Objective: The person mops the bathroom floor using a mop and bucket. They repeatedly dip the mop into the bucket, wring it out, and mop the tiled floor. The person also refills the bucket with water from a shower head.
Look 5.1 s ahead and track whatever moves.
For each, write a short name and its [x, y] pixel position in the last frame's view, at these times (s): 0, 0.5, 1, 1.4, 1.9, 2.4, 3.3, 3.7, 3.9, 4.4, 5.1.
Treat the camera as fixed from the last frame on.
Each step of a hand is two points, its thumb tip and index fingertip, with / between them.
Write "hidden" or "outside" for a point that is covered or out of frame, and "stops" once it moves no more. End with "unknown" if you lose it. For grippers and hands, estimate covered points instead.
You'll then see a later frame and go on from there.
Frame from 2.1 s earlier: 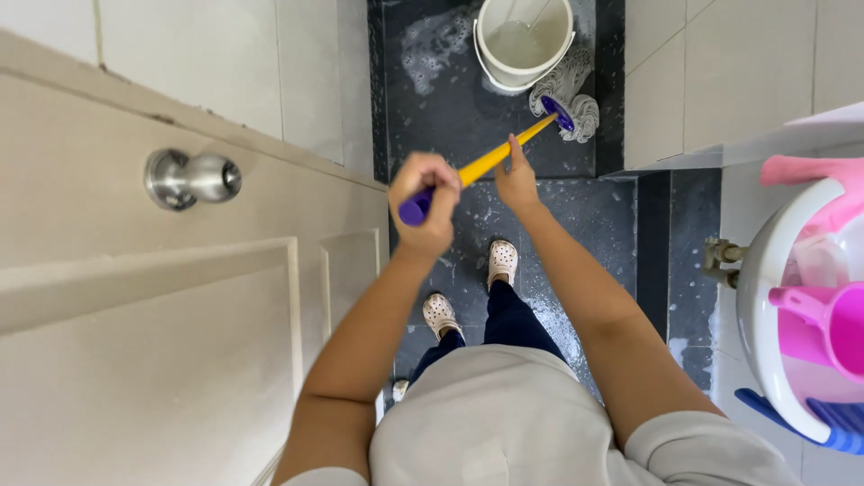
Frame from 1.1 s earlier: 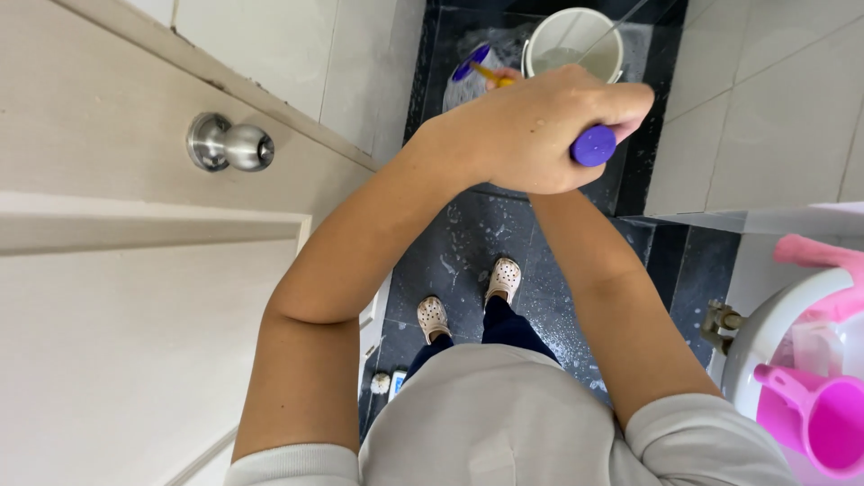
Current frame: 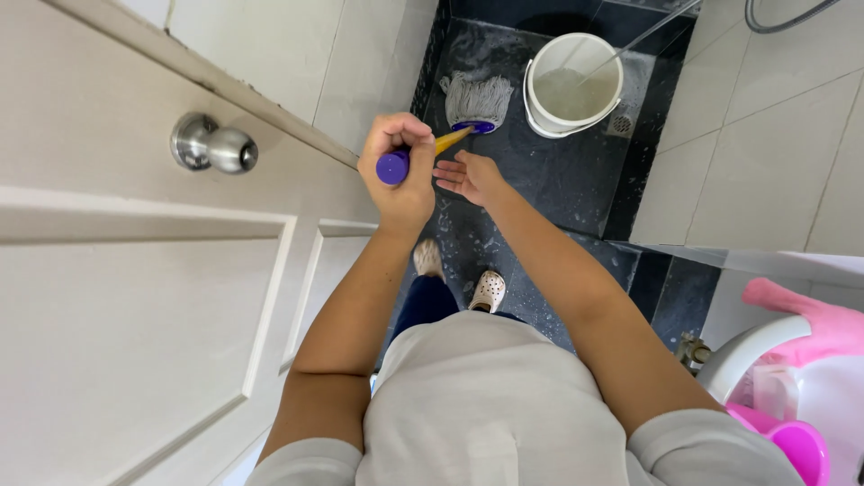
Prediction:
string mop with yellow and purple handle: [444, 142] outside outside outside outside outside outside [458, 32] stops
left hand: [425, 133]/[420, 129] outside outside outside outside outside outside outside outside [554, 64]/[559, 62] [542, 100]/[540, 100]
right hand: [460, 150]/[450, 155] outside/[425, 0] outside outside outside outside outside outside [531, 12]/[529, 6] [569, 96]/[568, 96] [560, 123]/[557, 127]

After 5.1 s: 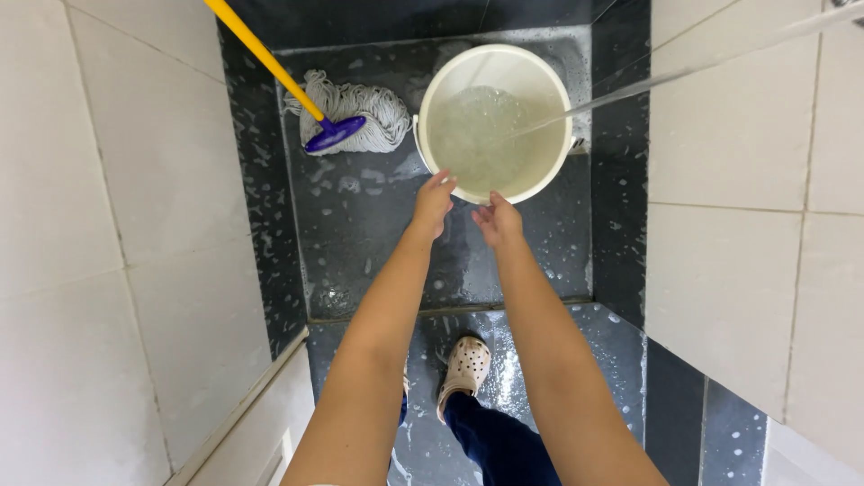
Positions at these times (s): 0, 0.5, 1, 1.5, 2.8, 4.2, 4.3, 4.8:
white plastic bucket: [494, 126] [489, 135] [494, 190] [504, 203] stops
left hand: [454, 179]/[450, 171] [461, 203]/[458, 192] [469, 266]/[469, 250] [457, 294]/[458, 279] unknown
right hand: [493, 192]/[489, 194] [507, 205]/[501, 202] [517, 256]/[509, 254] [527, 281]/[525, 275] outside outside outside outside

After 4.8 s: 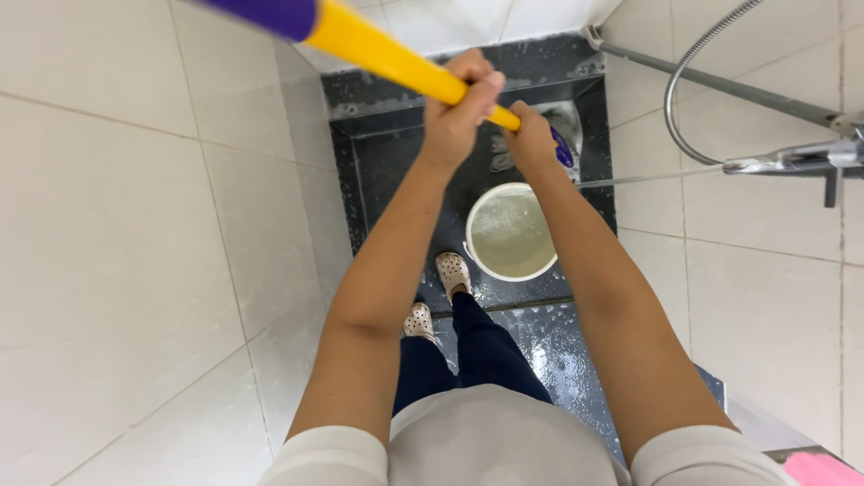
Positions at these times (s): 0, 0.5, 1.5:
string mop with yellow and purple handle: [494, 113] [424, 148] [464, 282]
left hand: [497, 80]/[480, 105] [438, 174]/[422, 200] [544, 474]/[525, 456]
right hand: [503, 121]/[510, 116] [432, 161]/[444, 153] [455, 393]/[447, 370]

